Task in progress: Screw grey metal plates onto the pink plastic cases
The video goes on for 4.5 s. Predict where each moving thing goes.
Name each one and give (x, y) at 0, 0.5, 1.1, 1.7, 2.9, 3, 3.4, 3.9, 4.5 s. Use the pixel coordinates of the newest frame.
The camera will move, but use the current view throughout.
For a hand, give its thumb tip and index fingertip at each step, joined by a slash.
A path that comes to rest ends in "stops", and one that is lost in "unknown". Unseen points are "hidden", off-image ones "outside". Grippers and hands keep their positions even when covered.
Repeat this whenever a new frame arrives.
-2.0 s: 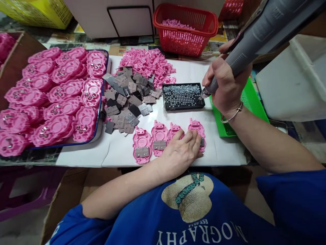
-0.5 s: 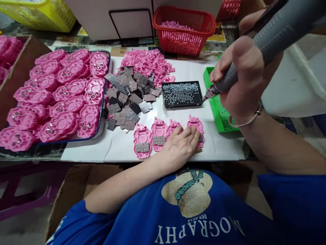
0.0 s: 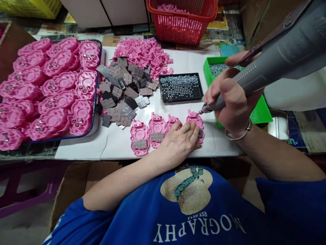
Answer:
grey electric screwdriver: (275, 63) (270, 58) outside (261, 10) (227, 52) (242, 37) outside (254, 5) (240, 46)
pink case with grey plate: (173, 127) (173, 127) (175, 129) (178, 130) stops
left hand: (201, 143)/(198, 126) (201, 143)/(199, 127) (183, 146)/(182, 132) (177, 145)/(180, 133) (178, 143)/(181, 131) stops
right hand: (222, 83)/(227, 62) (212, 89)/(221, 77) (207, 36)/(219, 22) (212, 24)/(225, 16) (174, 94)/(181, 72) (184, 72)/(193, 45) (204, 35)/(213, 26) (200, 43)/(211, 37) (184, 76)/(196, 54)

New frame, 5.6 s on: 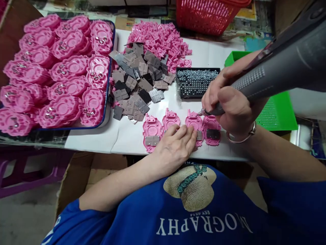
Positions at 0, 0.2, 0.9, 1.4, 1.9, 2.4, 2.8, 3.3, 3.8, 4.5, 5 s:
grey electric screwdriver: (278, 68) (288, 58) outside outside outside hidden (268, 50) (280, 36) hidden outside outside
pink case with grey plate: (195, 128) (194, 128) (207, 131) stops
pink case with grey plate: (171, 123) (171, 123) (173, 126) (182, 125) (185, 125) (186, 125) (185, 125) (186, 125) (189, 122) stops
left hand: (192, 143)/(197, 131) (194, 143)/(196, 131) (174, 145)/(178, 135) (181, 141)/(188, 132) (184, 142)/(191, 133) (186, 142)/(192, 132) (186, 142)/(191, 132) (186, 143)/(192, 132) (187, 142)/(196, 132) stops
right hand: (215, 93)/(227, 74) (216, 96)/(224, 83) (258, 25)/(267, 13) (250, 34)/(257, 26) (285, 5)/outside (210, 77)/(224, 52) (201, 80)/(215, 54) (196, 84)/(205, 67) (275, 16)/outside (250, 37)/(265, 18) (260, 29)/(278, 8)

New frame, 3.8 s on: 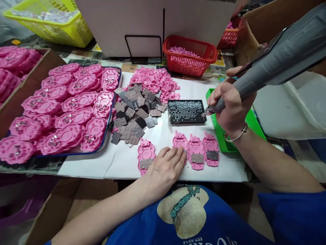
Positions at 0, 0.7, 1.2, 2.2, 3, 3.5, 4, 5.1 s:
grey electric screwdriver: (273, 65) (253, 74) (261, 72) (227, 106) (261, 67) (255, 72) (241, 88) (200, 99)
pink case with grey plate: (146, 157) (146, 157) (146, 157) (146, 157) (159, 148) (167, 144) (167, 145) (166, 147)
left hand: (178, 165)/(186, 154) (179, 165)/(186, 154) (178, 163)/(186, 154) (181, 163)/(186, 153) (166, 168)/(167, 154) (174, 164)/(176, 151) (175, 165)/(176, 151) (176, 166)/(176, 151)
right hand: (220, 85)/(228, 73) (211, 92)/(219, 81) (215, 89)/(224, 78) (185, 126)/(191, 118) (211, 92)/(218, 80) (209, 92)/(214, 84) (210, 90)/(217, 75) (155, 126)/(167, 115)

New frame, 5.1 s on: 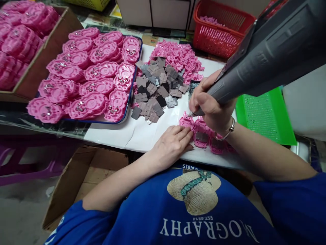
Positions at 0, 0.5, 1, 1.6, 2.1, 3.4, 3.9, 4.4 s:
grey electric screwdriver: (262, 63) outside (323, 35) (313, 53) (268, 72) (258, 76) (269, 67) outside
left hand: (194, 147)/(195, 133) (194, 145)/(196, 133) (194, 145)/(196, 132) (195, 146)/(196, 133) (195, 146)/(195, 133) (195, 146)/(196, 133) (195, 147)/(196, 133) (192, 136)/(185, 113)
right hand: (194, 95)/(201, 88) (271, 49)/(283, 35) (249, 61)/(255, 51) (266, 57)/(273, 38) (214, 90)/(219, 70) (209, 93)/(214, 75) (206, 95)/(215, 85) outside

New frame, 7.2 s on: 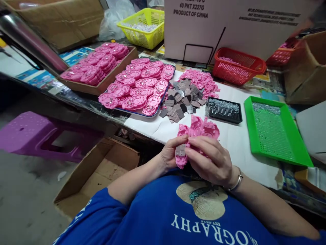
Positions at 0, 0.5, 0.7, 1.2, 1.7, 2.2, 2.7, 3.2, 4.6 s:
stack of pink cases with plates: (191, 138) (138, 156) (124, 160) (121, 171) stops
pink plastic case shell: hidden hidden hidden hidden (150, 105) (152, 106) (158, 95) (185, 113) (224, 143)
right hand: (191, 159)/(185, 152) (141, 188)/(120, 189) (156, 176)/(141, 175) (176, 140)/(171, 138) (158, 94)/(160, 98) (157, 94)/(158, 97) (168, 83)/(167, 86) (189, 100)/(187, 103) (172, 105)/(172, 107)

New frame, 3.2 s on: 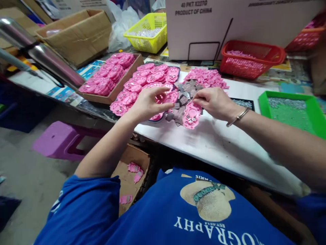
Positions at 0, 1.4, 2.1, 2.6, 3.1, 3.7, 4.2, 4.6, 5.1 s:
pink plastic case shell: (192, 115) (237, 145) stops
pink plastic case shell: hidden (148, 113) (147, 112) (144, 110) (189, 136) (201, 134) stops
left hand: (174, 106)/(171, 91) (138, 109)/(138, 106) (138, 107)/(141, 104) (130, 103)/(131, 100) (147, 112)/(146, 115) (152, 114)/(149, 118) (151, 115)/(149, 118) (152, 116)/(146, 120) (150, 116)/(145, 119)
right hand: (195, 100)/(193, 103) (177, 107)/(177, 109) (155, 107)/(160, 109) (154, 105)/(157, 108) (192, 121)/(196, 128) (199, 125)/(203, 128) (200, 120)/(198, 125) (194, 120)/(189, 124) (195, 112)/(193, 114)

